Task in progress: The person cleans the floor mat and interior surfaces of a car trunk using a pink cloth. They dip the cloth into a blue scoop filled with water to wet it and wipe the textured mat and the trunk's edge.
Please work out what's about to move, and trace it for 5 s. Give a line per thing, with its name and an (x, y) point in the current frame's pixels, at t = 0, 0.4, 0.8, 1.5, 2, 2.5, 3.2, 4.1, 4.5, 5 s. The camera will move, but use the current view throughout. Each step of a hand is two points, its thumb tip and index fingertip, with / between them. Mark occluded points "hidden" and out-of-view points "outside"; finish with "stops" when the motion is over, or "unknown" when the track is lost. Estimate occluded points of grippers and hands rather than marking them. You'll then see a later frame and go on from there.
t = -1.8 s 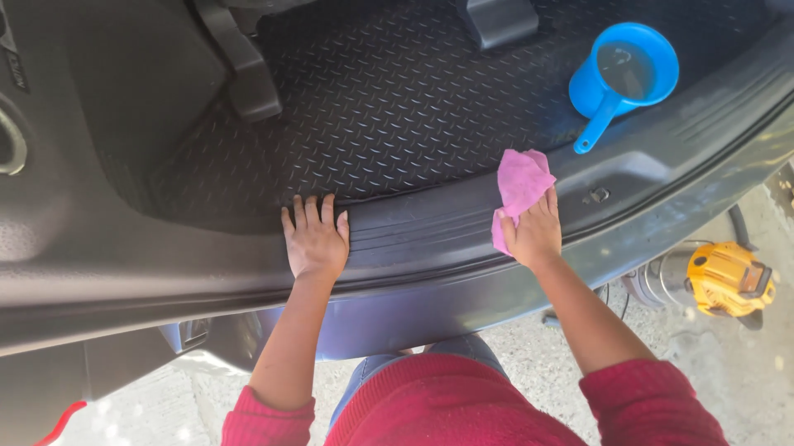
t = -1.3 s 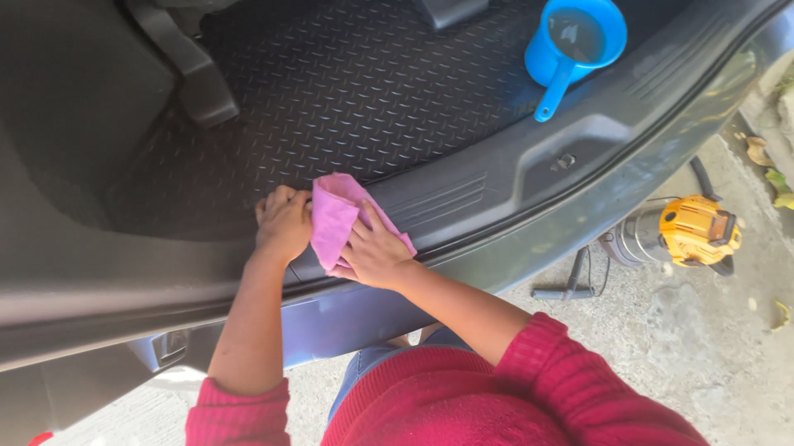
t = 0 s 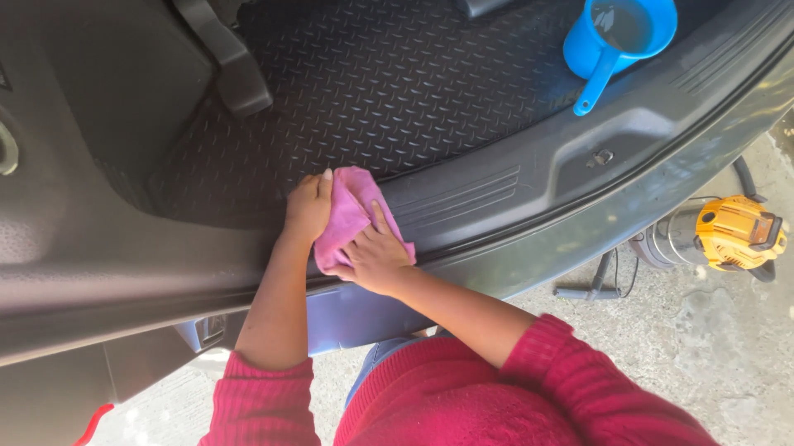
pink cloth: (355, 219) (505, 169) (490, 149) (496, 103) (383, 63) (430, 69) (303, 24) (417, 16) (291, 147) (443, 39)
left hand: (329, 171)/(331, 185) (345, 186)/(336, 188) (345, 187)/(334, 198) (338, 189)/(331, 199) (338, 195)/(337, 195) (341, 198)/(337, 177) (340, 205)/(334, 178) (346, 202)/(340, 191) (341, 197)/(335, 193) (343, 197)/(338, 201)
right hand: (328, 270)/(336, 227) (476, 194)/(488, 175) (456, 151)/(468, 147) (455, 122)/(487, 94) (367, 88)/(369, 55) (413, 96)/(416, 66) (267, 23)/(303, 47) (390, 44)/(402, 14) (320, 186)/(296, 163) (419, 66)/(433, 38)

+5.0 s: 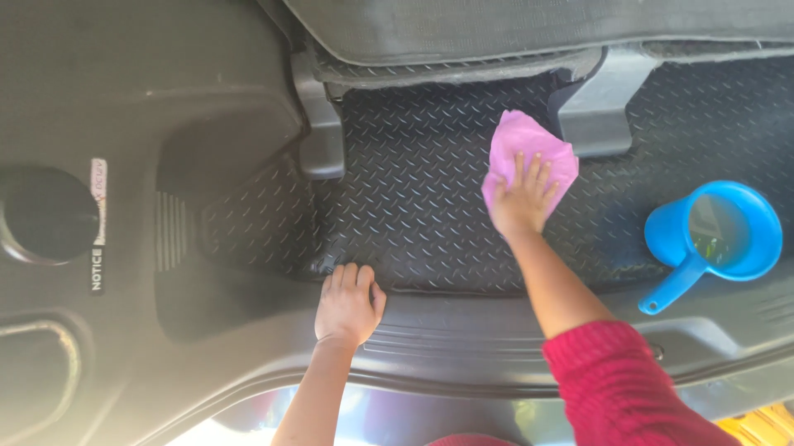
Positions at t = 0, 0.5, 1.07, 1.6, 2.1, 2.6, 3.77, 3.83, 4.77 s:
pink cloth: (527, 164) (437, 195) (493, 220) (275, 208) (306, 241) (254, 239) (510, 263) (489, 280) (232, 250)
left hand: (373, 287)/(367, 288) (369, 285)/(364, 287) (376, 286)/(369, 286) (374, 288)/(366, 291) (380, 288)/(370, 293) (378, 290)/(369, 299) (375, 300)/(365, 314) (370, 309)/(363, 324) (404, 356)/(393, 349)
right hand: (495, 179)/(518, 157) (432, 226)/(432, 194) (472, 252)/(485, 219) (286, 242)/(263, 217) (332, 277)/(306, 263) (273, 273)/(248, 263) (500, 296)/(493, 265) (486, 311)/(473, 284) (222, 266)/(199, 245)

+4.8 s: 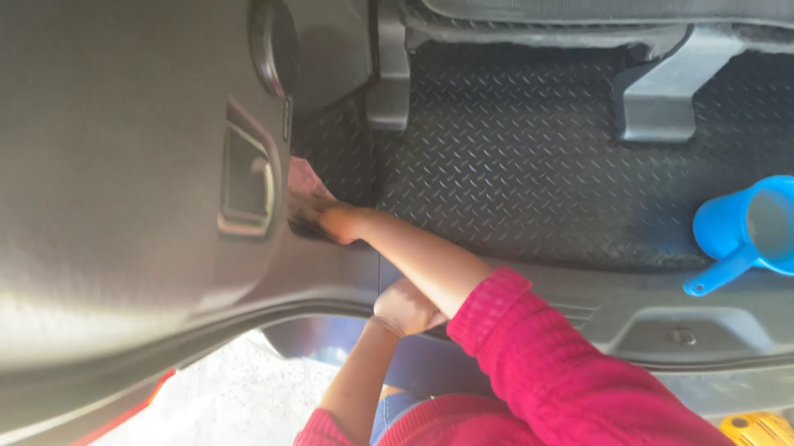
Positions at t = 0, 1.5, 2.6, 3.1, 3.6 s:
pink cloth: (305, 182) (411, 258) (342, 282) (320, 283) outside
left hand: (446, 310)/(435, 304) (386, 324)/(399, 308) (249, 325)/(242, 308) (289, 307)/(261, 301) (268, 301)/(237, 303)
right hand: (295, 196)/(276, 173) (393, 304)/(394, 282) (319, 325)/(331, 305) (263, 354)/(276, 289) (210, 85)/outside

